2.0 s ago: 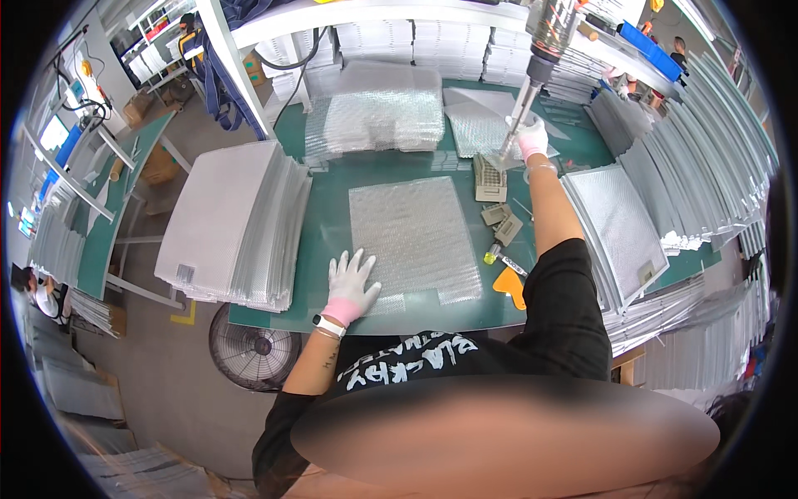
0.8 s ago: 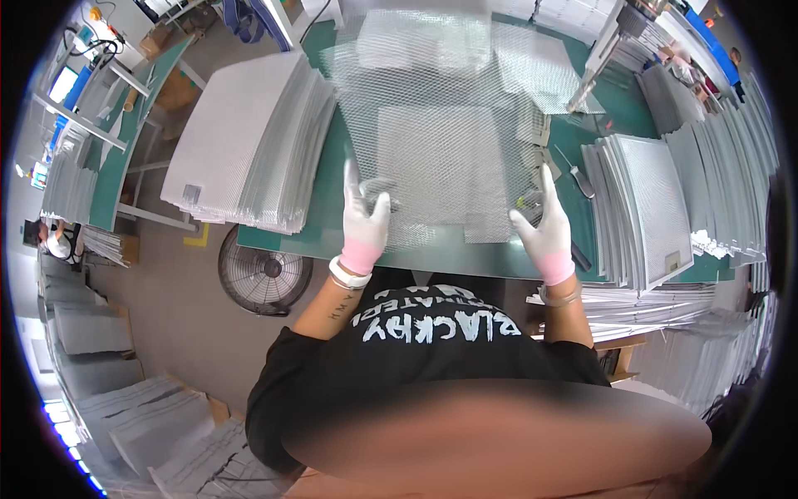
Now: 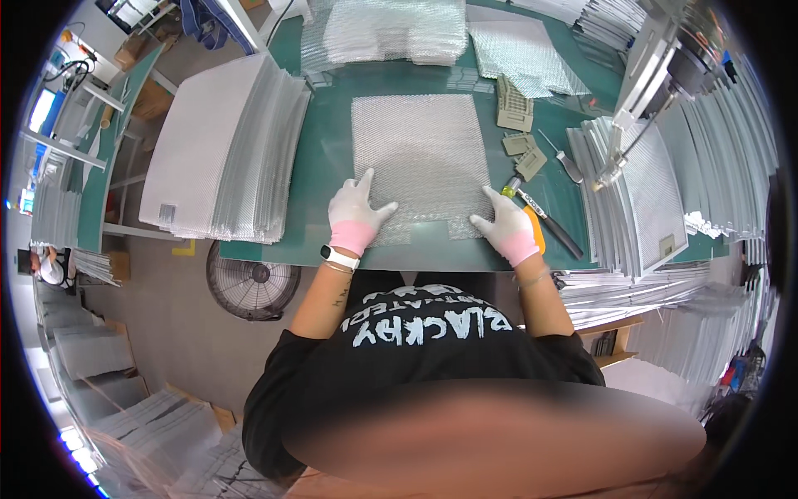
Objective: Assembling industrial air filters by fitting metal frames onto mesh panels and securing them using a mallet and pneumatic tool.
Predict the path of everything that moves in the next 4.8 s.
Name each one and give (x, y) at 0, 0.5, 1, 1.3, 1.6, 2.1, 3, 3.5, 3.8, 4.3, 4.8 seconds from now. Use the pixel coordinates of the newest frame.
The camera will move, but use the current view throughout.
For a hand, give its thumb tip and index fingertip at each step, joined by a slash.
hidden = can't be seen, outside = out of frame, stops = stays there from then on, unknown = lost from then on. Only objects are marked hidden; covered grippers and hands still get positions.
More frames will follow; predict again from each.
metal mesh sheet: (420, 165) (421, 188) (417, 197) (417, 197) (417, 197) (414, 206) (412, 204) (418, 221) stops
gray-green plastic latch: (531, 163) (536, 161) (419, 287) (425, 293) (424, 274) (423, 277) (421, 276) (451, 291) stops
left hand: (392, 207)/(368, 171) (387, 226)/(380, 186) (408, 287)/(419, 280) (407, 287)/(411, 285) (391, 266)/(402, 267) (394, 274)/(405, 275) (413, 324)/(423, 317) (453, 271)/(462, 239) (450, 275)/(458, 243) (439, 282)/(454, 244) (436, 279)/(453, 247)
right hand: (478, 217)/(490, 186) (536, 167)/(548, 148) (436, 302)/(435, 281) (431, 296)/(431, 283) (433, 277)/(428, 278) (429, 280)/(427, 282) (431, 278)/(419, 279) (462, 279)/(459, 272) (457, 287)/(462, 271) (456, 276)/(451, 282) (461, 271)/(452, 267)

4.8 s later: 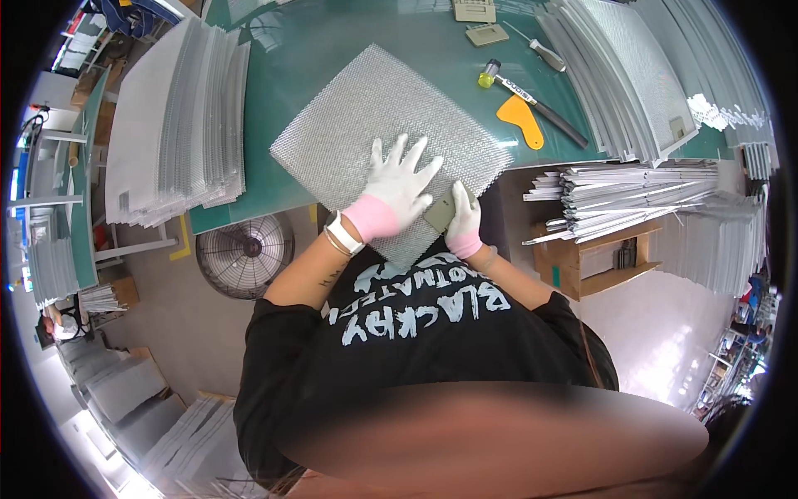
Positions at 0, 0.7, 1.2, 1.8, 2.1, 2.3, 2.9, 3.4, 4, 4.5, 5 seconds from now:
metal mesh sheet: (388, 143) (401, 139) (377, 85) (382, 84) (382, 84) (382, 84) (382, 84) (351, 68) (344, 73) (340, 79) (346, 72)
gray-green plastic latch: (443, 211) (411, 214) (378, 140) (388, 147) (388, 147) (388, 147) (388, 147) (356, 128) stops
aluminum frame strip: hidden hidden (611, 226) (534, 209) (404, 215) (458, 280) (472, 198) (462, 178) (466, 171) stops
left hand: (425, 198)/(437, 157) (291, 115)/(300, 103) (346, 96)/(333, 59) (469, 209)/(489, 207) (232, 203)/(270, 184) (209, 223)/(256, 213) (408, 201)/(423, 187) (435, 103)/(441, 95) (429, 92)/(435, 89) (429, 90)/(438, 85) (425, 90)/(442, 86)
right hand: (453, 186)/(443, 185) (457, 124)/(478, 103) (564, 238)/(579, 243) (439, 234)/(449, 227) (573, 205)/(552, 191) (676, 220)/(666, 208) (456, 121)/(449, 119) (459, 166)/(461, 131) (460, 164)/(463, 130) stops

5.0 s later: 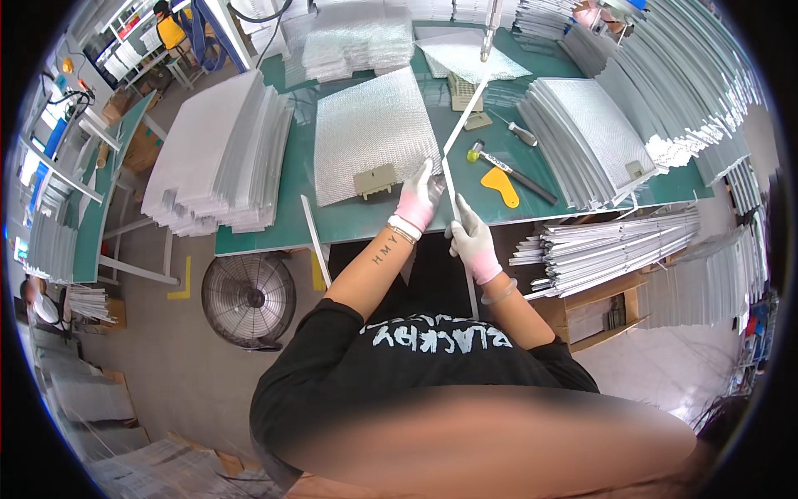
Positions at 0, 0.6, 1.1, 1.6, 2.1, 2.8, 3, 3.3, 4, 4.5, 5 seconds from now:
metal mesh sheet: (373, 135) (365, 142) (363, 144) (358, 176) (358, 176) (358, 176) (358, 176) (370, 172) (374, 164) (381, 165) (387, 170)
gray-green plastic latch: (375, 180) (372, 186) (368, 188) (368, 222) (368, 222) (368, 222) (368, 222) (379, 219) (380, 214) (387, 216) (380, 220)
aluminum frame strip: (459, 227) (458, 226) (454, 224) (463, 236) (469, 240) (470, 241) stops
left hand: (426, 162)/(439, 161) (427, 162)/(435, 160) (423, 164)/(433, 162) (441, 251)/(447, 262) (418, 278)/(413, 276) (424, 287)/(419, 279) (431, 284)/(430, 276) (387, 240)/(381, 204) (386, 240)/(380, 203) (393, 239)/(383, 203) (432, 234)/(441, 232)
right hand: (453, 223)/(458, 197) (452, 220)/(455, 194) (449, 213)/(450, 187) (434, 190)/(436, 179) (445, 186)/(448, 170) (444, 210)/(455, 172) (449, 216)/(461, 175) (451, 216)/(464, 179) (452, 217)/(459, 185) (452, 215)/(460, 181) (457, 219)/(467, 188)

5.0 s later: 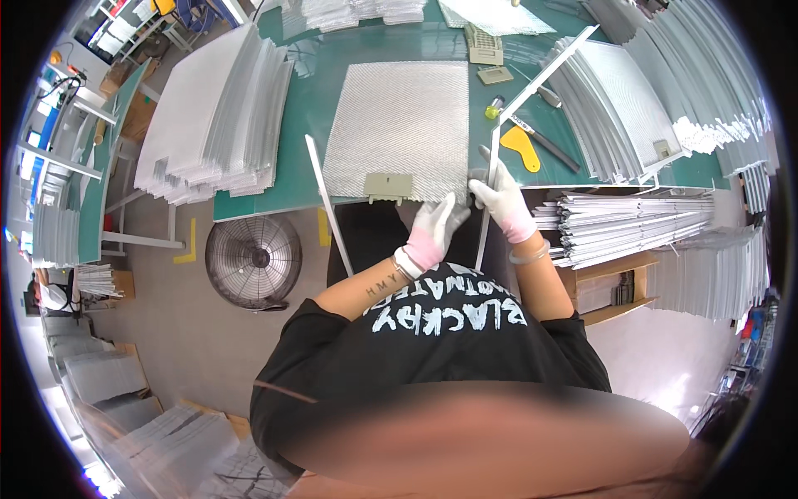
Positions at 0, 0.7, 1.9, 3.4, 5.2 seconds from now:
metal mesh sheet: (399, 131) (391, 92) (388, 81) (381, 93) outside
gray-green plastic latch: (389, 186) (388, 142) (387, 125) (394, 141) (377, 81)
aluminum frame strip: (486, 212) (484, 183) (473, 191) (484, 186) (489, 95)
left hand: (446, 196)/(456, 194) (446, 134)/(457, 131) (445, 114)/(455, 112) (317, 141)/(307, 119) (308, 101)/(300, 75)
right hand: (474, 182)/(485, 149) (461, 131)/(467, 114) (465, 157)/(472, 127) (458, 125)/(468, 127) (484, 58)/(479, 47)

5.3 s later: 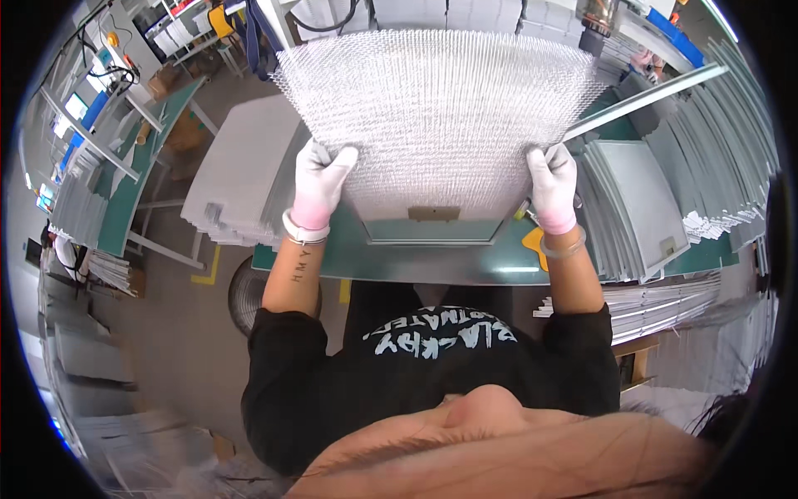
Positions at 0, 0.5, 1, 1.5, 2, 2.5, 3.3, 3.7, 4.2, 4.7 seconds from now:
metal mesh sheet: (434, 131) (431, 184) (436, 187) (434, 187) (440, 240) (444, 318) (431, 191) (430, 217) (440, 307) (419, 250)
gray-green plastic latch: (433, 213) (430, 234) (431, 237) (429, 232) hidden hidden hidden hidden (421, 240) (404, 220)
aluminum frame strip: (514, 210) (525, 193) (533, 194) (526, 193) (522, 211) (527, 268) (518, 174) (513, 189) (512, 248) (494, 203)
left hand: (351, 156)/(348, 132) (366, 204)/(361, 186) (407, 236)/(352, 216) (352, 209)/(338, 183) (320, 268)/(365, 256) (441, 290)/(461, 257) (319, 232)/(323, 202) (338, 253)/(345, 242) (378, 298)/(410, 277) (350, 302)/(360, 268)
right hand: (529, 151)/(529, 152) (506, 191)/(507, 177) (463, 235)/(505, 203) (522, 200)/(528, 171) (553, 220)/(547, 214) (561, 320)/(554, 308) (526, 162)/(521, 155) (540, 197)/(534, 190) (569, 296)/(542, 291) (545, 215)/(528, 214)

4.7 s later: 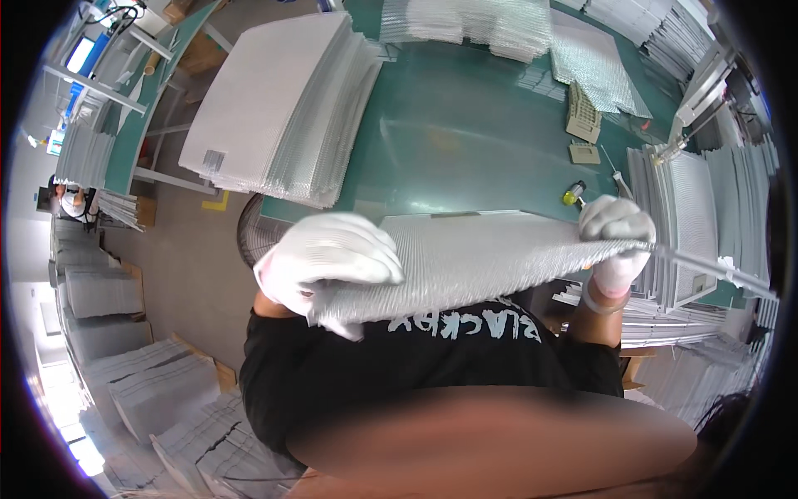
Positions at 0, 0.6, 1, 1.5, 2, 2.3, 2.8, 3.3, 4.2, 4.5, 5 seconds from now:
metal mesh sheet: (468, 259) (456, 170) (480, 178) (495, 197) (495, 177) (491, 171) (490, 175) (512, 156) (498, 153) (496, 152) (504, 129)
gray-green plastic latch: (455, 215) (448, 222) (469, 232) (487, 239) (471, 235) (468, 233) (473, 235) (490, 220) (415, 116) (412, 115) (441, 87)
aluminum frame strip: (574, 225) (569, 206) (496, 123) (484, 145) (471, 98) (463, 90) (468, 96) (535, 81) (510, 109) (507, 106) (526, 98)
yellow-headed mallet: (581, 203) (581, 203) (581, 203) (581, 203) (581, 203) (581, 203) (581, 203) (581, 203) (713, 271) (736, 285) (638, 258)
left hand: (372, 307)/(388, 270) (323, 138)/(320, 132) (370, 134)/(368, 110) (441, 161)/(437, 148) (456, 113)/(396, 77) (428, 103)/(395, 66) (426, 107)/(384, 63) (390, 71)/(374, 40) (594, 197)/(585, 172) (596, 197)/(584, 171) (616, 209)/(600, 192)
right hand: (622, 253)/(600, 236) (591, 158)/(681, 128) (607, 177)/(593, 127) (569, 189)/(522, 149) (568, 155)/(507, 104) (566, 150)/(504, 91) (557, 151)/(496, 95) (659, 200)/(672, 173) (675, 308)/(698, 271) (680, 301)/(707, 267) (626, 215)/(634, 185)

